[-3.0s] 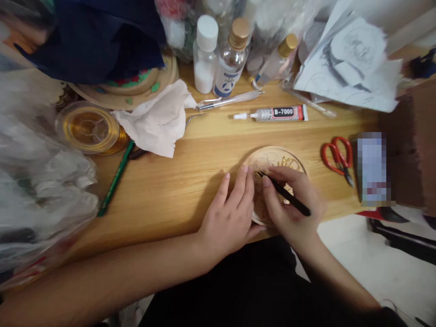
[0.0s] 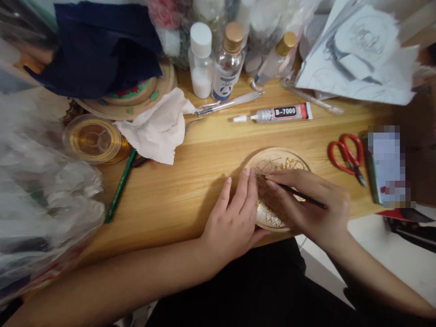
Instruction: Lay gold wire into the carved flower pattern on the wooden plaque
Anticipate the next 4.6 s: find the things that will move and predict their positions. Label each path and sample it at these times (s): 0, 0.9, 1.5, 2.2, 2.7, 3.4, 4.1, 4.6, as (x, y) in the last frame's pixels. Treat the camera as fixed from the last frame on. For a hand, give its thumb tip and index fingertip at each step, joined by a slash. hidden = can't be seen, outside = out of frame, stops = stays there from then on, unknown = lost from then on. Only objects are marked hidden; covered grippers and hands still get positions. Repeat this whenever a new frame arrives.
black tweezers: (294, 192) (290, 183) (338, 180) (346, 183) (287, 187) (279, 190) stops
left hand: (272, 225)/(259, 180) (274, 228)/(258, 181) (277, 230)/(258, 183) (279, 232)/(258, 186) (294, 230)/(258, 193) (301, 234)/(261, 194) (270, 225)/(259, 197) (265, 224)/(254, 194)
right hand: (272, 186)/(268, 182) (280, 184)/(262, 186) (318, 169)/(316, 166) (332, 174)/(320, 170) (271, 194)/(261, 189) (262, 188)/(258, 185) (262, 185)/(258, 185) (265, 184)/(259, 187)

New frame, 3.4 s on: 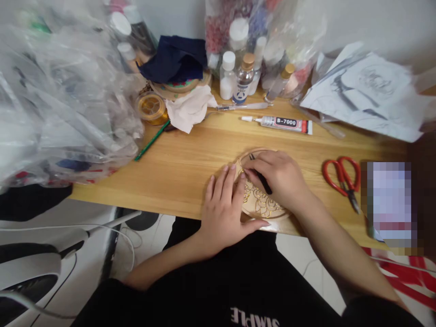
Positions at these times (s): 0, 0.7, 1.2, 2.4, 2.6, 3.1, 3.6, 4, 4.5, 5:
black tweezers: (261, 176) (260, 175) (261, 175) (257, 204) stops
left hand: (270, 221)/(245, 176) (244, 202)/(243, 177) (242, 202)/(240, 175) (236, 197)/(236, 169) (232, 192)/(238, 174) (233, 185)/(241, 172) (227, 180)/(244, 171) (229, 177)/(245, 171) (224, 177)/(239, 170) (233, 192)/(245, 172)
right hand: (246, 168)/(246, 171) (247, 167)/(246, 171) (250, 167)/(246, 172) (240, 210)/(243, 196) stops

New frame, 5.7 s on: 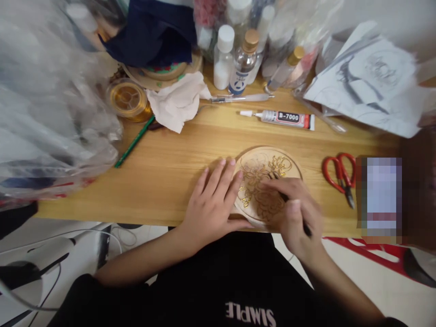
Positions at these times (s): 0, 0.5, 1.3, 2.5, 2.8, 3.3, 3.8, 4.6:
black tweezers: (290, 204) (272, 196) (268, 194) (264, 194) (267, 190) (269, 193) (271, 190) (282, 187)
right hand: (284, 199)/(263, 184) (256, 182)/(260, 168) (254, 180)/(259, 167) (252, 188)/(243, 182) (253, 185)/(249, 182) (255, 192)/(250, 181) (256, 189)/(253, 179) (267, 182)/(259, 172)

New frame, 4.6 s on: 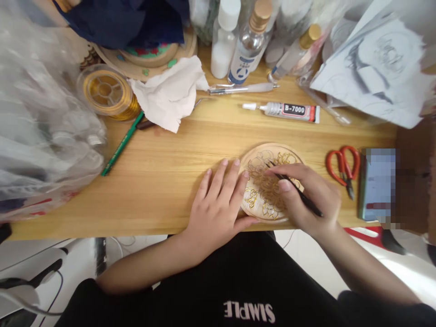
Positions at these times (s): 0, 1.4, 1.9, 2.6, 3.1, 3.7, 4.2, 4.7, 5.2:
black tweezers: (295, 190) (315, 192) (312, 191) (314, 188) (313, 184) stops
left hand: (262, 217)/(246, 173) (256, 214)/(246, 172) (254, 211)/(247, 169) (259, 216)/(249, 168) unknown
right hand: (277, 184)/(269, 174) (311, 185)/(306, 165) (312, 184)/(307, 165) (306, 180)/(311, 162) (299, 179)/(310, 160) (297, 177)/(309, 160) stops

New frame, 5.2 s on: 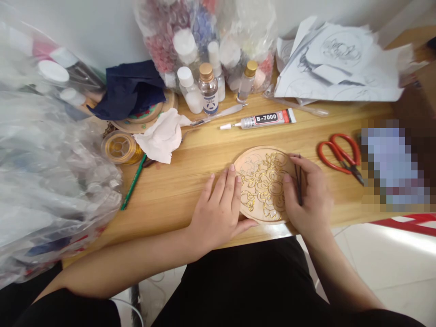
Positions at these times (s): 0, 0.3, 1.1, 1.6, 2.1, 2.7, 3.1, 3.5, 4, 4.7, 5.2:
black tweezers: (299, 181) (299, 181) (298, 180) (305, 182) (273, 192) (271, 189) (271, 188) (270, 190) (275, 189) (271, 188) (267, 183)
right hand: (284, 177)/(290, 158) (285, 178)/(290, 157) (284, 177)/(289, 158) (292, 180)/(296, 159) (255, 190)/(253, 184) (252, 186)/(247, 182) (252, 185)/(248, 181) (252, 187)/(248, 182) (256, 188)/(250, 180) (253, 187)/(247, 182) (254, 184)/(245, 186)

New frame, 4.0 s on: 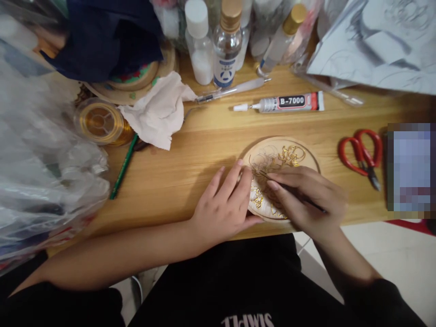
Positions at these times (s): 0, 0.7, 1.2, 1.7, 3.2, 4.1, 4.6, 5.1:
black tweezers: (296, 193) (292, 191) (290, 187) (287, 184) (289, 190) (286, 187) stops
right hand: (270, 186)/(267, 179) (267, 186)/(263, 180) (273, 185)/(260, 186) (268, 178)/(270, 176) (267, 183)/(266, 180) (265, 178)/(265, 177) (265, 170)/(266, 161) (265, 169)/(264, 159)

